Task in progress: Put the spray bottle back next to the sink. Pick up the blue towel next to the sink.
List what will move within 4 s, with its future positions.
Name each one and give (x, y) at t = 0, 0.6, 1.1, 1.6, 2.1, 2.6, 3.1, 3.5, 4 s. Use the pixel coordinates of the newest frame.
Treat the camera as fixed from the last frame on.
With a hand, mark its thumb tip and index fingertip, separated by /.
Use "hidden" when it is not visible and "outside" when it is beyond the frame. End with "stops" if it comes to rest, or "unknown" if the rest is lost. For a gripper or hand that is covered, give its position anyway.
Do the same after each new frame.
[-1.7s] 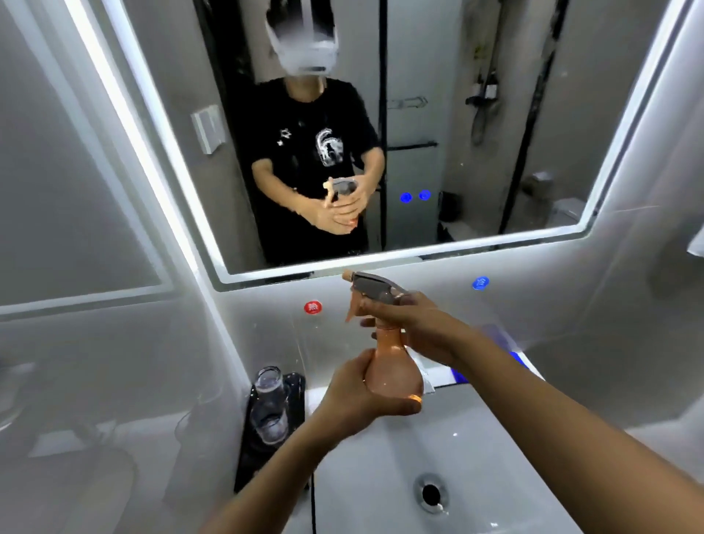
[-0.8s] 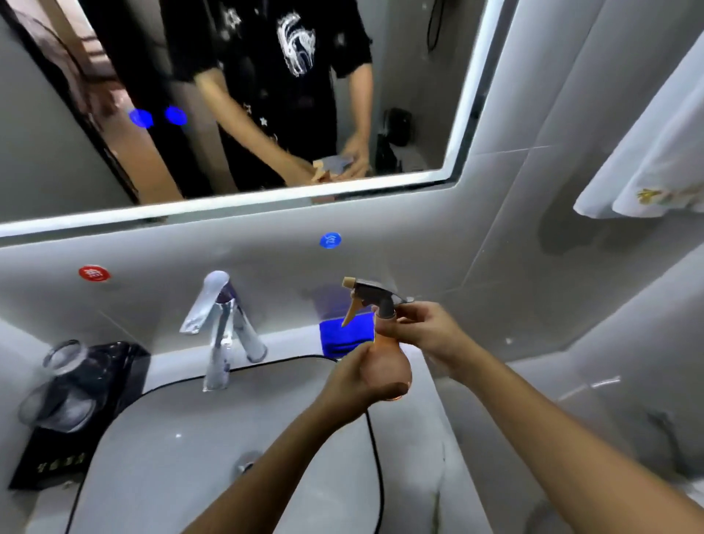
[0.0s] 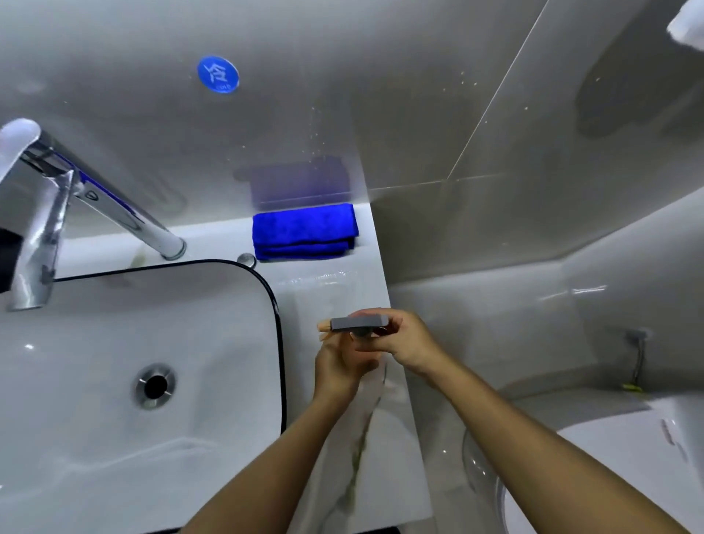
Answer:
blue towel: (305, 232) (305, 232) (305, 232) (306, 233) (300, 222) (219, 269) (167, 398) (166, 400) (162, 388)
left hand: (369, 348)/(365, 335) (357, 380)/(338, 343) (242, 225)/(236, 207) (272, 219)/(253, 222) (259, 214)/(247, 210) (147, 286)/(137, 282) (98, 421)/(84, 410) (113, 451)/(121, 395) (84, 368)/(94, 365)
right hand: (360, 345)/(354, 319) (384, 315)/(373, 283) (341, 239)/(348, 224) (328, 220)/(347, 215) (315, 210)/(323, 210) (235, 252)/(249, 245) (191, 392)/(205, 376) (192, 418)/(180, 361) (180, 350)/(188, 347)

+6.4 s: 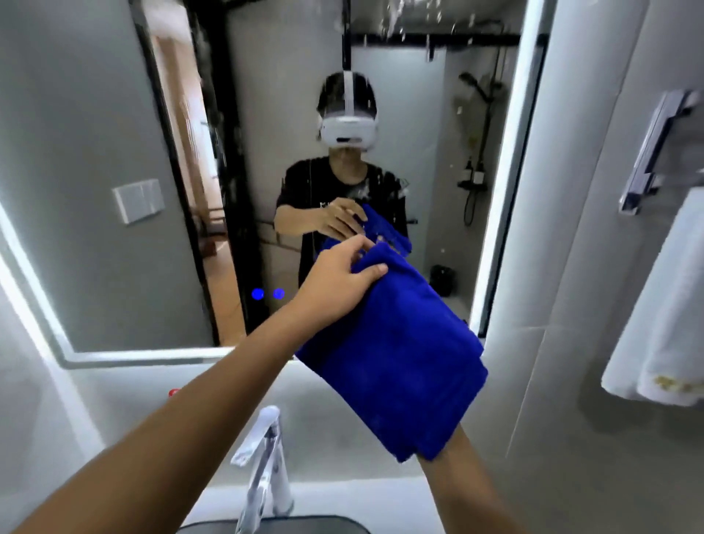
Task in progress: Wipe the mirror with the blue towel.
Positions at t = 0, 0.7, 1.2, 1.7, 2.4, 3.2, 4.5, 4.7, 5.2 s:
blue towel: (396, 352) (446, 103) outside outside outside outside outside outside outside
left hand: (385, 266)/(382, 259) (378, 78)/(378, 81) outside outside outside outside outside outside outside

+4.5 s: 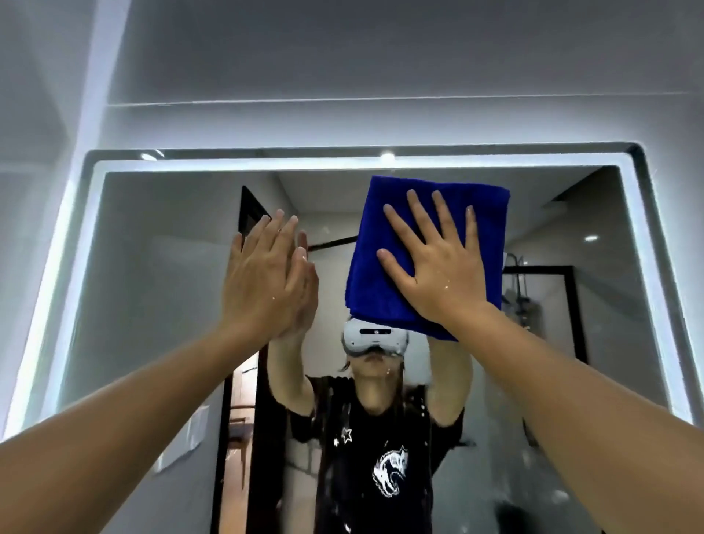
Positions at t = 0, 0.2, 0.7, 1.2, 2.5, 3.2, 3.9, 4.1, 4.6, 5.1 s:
blue towel: (428, 255) (432, 277) (406, 234) (361, 268) (258, 238) (230, 267) (194, 300) (203, 265) (167, 245) (153, 232)
left hand: (301, 249)/(293, 216) (282, 253)/(280, 221) (262, 248)/(264, 215) (252, 255)/(247, 222) (68, 262)/(82, 223) (91, 264)/(97, 226) (93, 264)/(100, 229) (93, 263)/(98, 227) (89, 260)/(95, 226) (69, 215)/(74, 177)
right hand: (384, 250)/(393, 202) (387, 270)/(398, 223) (362, 223)/(378, 178) (315, 269)/(321, 220) (215, 231)/(223, 184) (185, 266)/(191, 220) (147, 305)/(150, 257) (156, 264)/(163, 218) (113, 244)/(120, 200) (92, 222)/(107, 176)

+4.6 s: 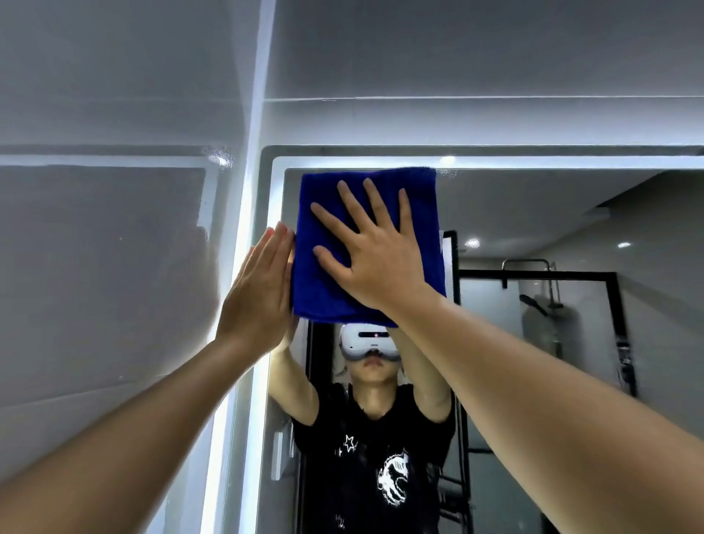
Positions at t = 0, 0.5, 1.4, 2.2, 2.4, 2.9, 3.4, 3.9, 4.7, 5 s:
blue towel: (368, 247) (351, 233) (356, 282) (468, 362) (516, 369) (482, 371) (638, 379) (617, 370) outside outside
left hand: (293, 262)/(289, 225) (283, 213)/(284, 174) (278, 257)/(286, 219) (292, 326)/(288, 287) (293, 327)/(288, 286) (299, 326)/(287, 285) (395, 338)/(387, 293) (502, 334)/(500, 288) (622, 353)/(602, 306) (642, 355)/(627, 309)
right hand: (319, 245)/(318, 199) (296, 221)/(305, 173) (302, 279)/(316, 227) (413, 362)/(419, 304) (459, 365)/(464, 309) (429, 374)/(430, 315) (574, 375)/(578, 317) (561, 373)/(555, 313) (671, 389)/(662, 329) outside/(702, 296)

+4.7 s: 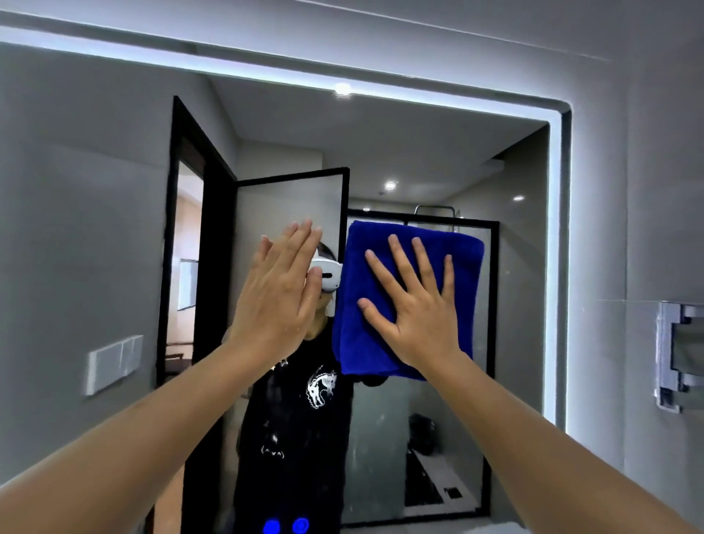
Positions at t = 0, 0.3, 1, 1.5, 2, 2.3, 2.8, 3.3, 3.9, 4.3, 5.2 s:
blue towel: (409, 299) (446, 272) (488, 299) (536, 283) (541, 383) (535, 397) (431, 385) (470, 420) (483, 367) (462, 408) (376, 418)
left hand: (315, 266)/(315, 225) (339, 269)/(338, 229) (389, 267)/(384, 230) (415, 277)/(410, 240) (428, 343)/(422, 304) (407, 381)/(402, 339) (347, 404)/(341, 358) (365, 403)/(359, 356) (378, 388)/(369, 343) (359, 397)/(353, 351) (253, 418)/(247, 365)
right hand: (364, 298)/(374, 250) (404, 269)/(412, 222) (449, 296)/(457, 250) (498, 277)/(507, 235) (497, 378)/(505, 334) (488, 393)/(495, 347) (383, 389)/(388, 338) (424, 422)/(426, 374) (436, 366)/(446, 319) (413, 408)/(422, 359) (331, 425)/(333, 372)

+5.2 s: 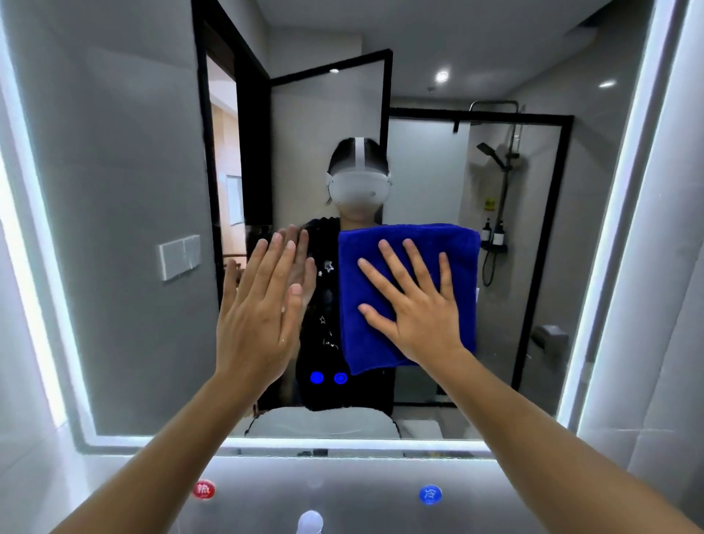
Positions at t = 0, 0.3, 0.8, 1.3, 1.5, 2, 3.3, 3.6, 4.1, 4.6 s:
blue towel: (408, 296) (378, 260) (313, 298) (264, 249) (226, 286) (234, 245) (100, 285) (120, 335) (182, 352) (245, 346)
left hand: (293, 285)/(285, 241) (231, 286)/(226, 241) (165, 286)/(163, 244) (118, 275)/(114, 232) (99, 274)/(94, 233) (84, 272)/(83, 230) (15, 273)/(8, 232) (26, 294)/(25, 255) (73, 315)/(77, 281) (133, 328)/(133, 291)
right hand: (365, 301)/(368, 255) (328, 260)/(338, 210) (273, 298)/(276, 252) (215, 247)/(228, 196) (183, 290)/(184, 241) (187, 243)/(195, 192) (43, 289)/(44, 244) (70, 341)/(69, 296) (148, 356)/(146, 314) (209, 351)/(211, 309)

